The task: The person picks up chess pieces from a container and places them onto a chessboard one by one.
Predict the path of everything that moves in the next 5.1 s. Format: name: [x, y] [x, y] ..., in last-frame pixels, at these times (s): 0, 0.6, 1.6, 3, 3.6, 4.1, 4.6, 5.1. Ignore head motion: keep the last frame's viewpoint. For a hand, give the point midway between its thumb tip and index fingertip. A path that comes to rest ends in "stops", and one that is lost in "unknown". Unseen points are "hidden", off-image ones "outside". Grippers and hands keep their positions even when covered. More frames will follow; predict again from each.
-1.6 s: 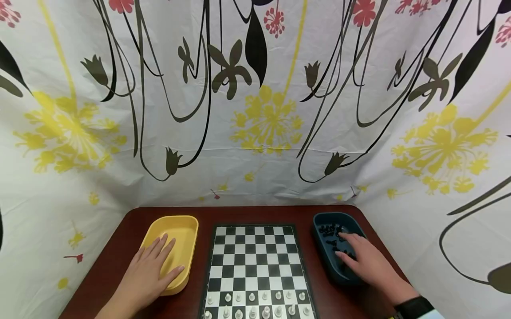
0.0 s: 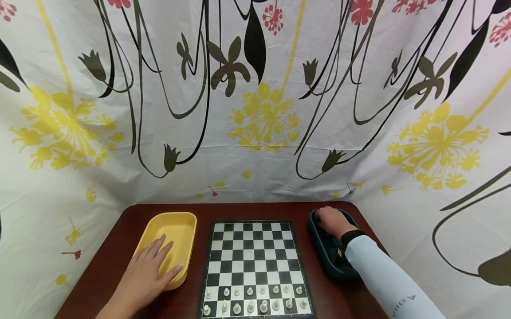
black chess rook: hidden [318, 216] [303, 215] [231, 213] [217, 213] [217, 216] [216, 224] [216, 224]
right hand: [323, 225] [322, 220] [304, 214] [234, 215] [221, 215] [220, 215] [219, 226] [219, 227]

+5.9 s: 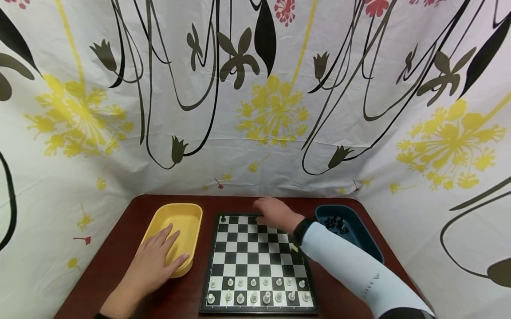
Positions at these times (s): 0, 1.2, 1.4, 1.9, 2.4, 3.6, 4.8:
right hand: [257, 216] [338, 221] [345, 223] [349, 225] [348, 225] [344, 223] [342, 222]

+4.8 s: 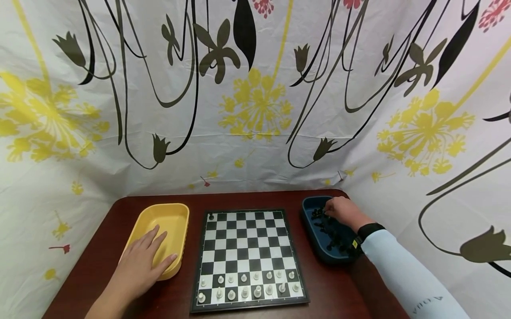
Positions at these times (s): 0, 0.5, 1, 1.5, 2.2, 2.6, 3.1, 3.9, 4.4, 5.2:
black chess knight: [326, 214] [323, 209] [294, 201] [258, 203] [229, 204] [222, 204] [219, 211] [219, 215] stops
right hand: [328, 213] [324, 208] [296, 201] [260, 203] [230, 203] [222, 203] [221, 210] [221, 216] [225, 213] [282, 205]

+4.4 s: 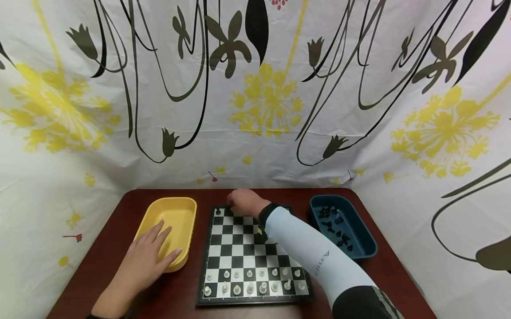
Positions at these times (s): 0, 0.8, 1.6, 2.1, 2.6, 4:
left hand: [177, 242] [180, 239] [179, 240] [179, 240] [179, 240] [184, 231]
right hand: [233, 210] [290, 203] [332, 204] [338, 209] [335, 221] [329, 208]

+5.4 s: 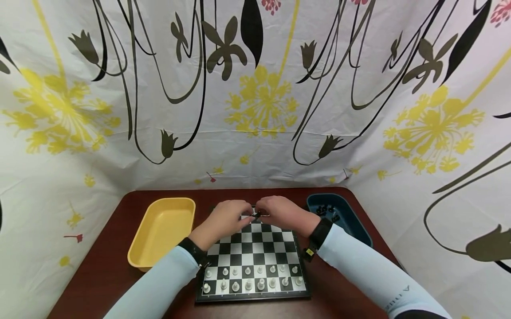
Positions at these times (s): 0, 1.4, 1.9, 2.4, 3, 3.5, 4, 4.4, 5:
black chess bishop: [256, 217] [237, 199] [236, 207] stops
left hand: [256, 218] [242, 199] [240, 206] [240, 210] [234, 205] [203, 212] [180, 216] [177, 219] [175, 221]
right hand: [260, 220] [277, 218] [278, 220] [279, 221] [290, 217] [321, 215] [336, 213] [334, 213] [327, 215]

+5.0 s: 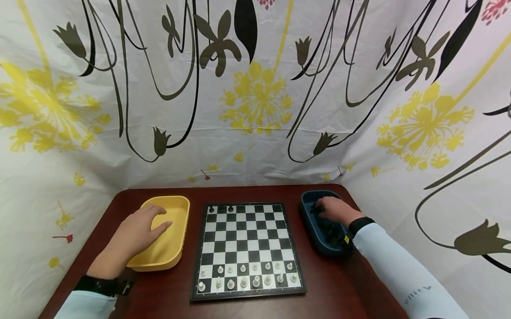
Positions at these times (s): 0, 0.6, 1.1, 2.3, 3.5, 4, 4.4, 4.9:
tall black chess piece: hidden [318, 209] [318, 208] [284, 209] [258, 215] [249, 208] [242, 198] [242, 204]
left hand: [169, 221] [167, 222] [164, 222] [232, 218] [257, 218] [252, 210] [245, 197] [243, 203]
right hand: [321, 212] [322, 216] [323, 215] [286, 214] [263, 221] [272, 220] [277, 221] [277, 221]

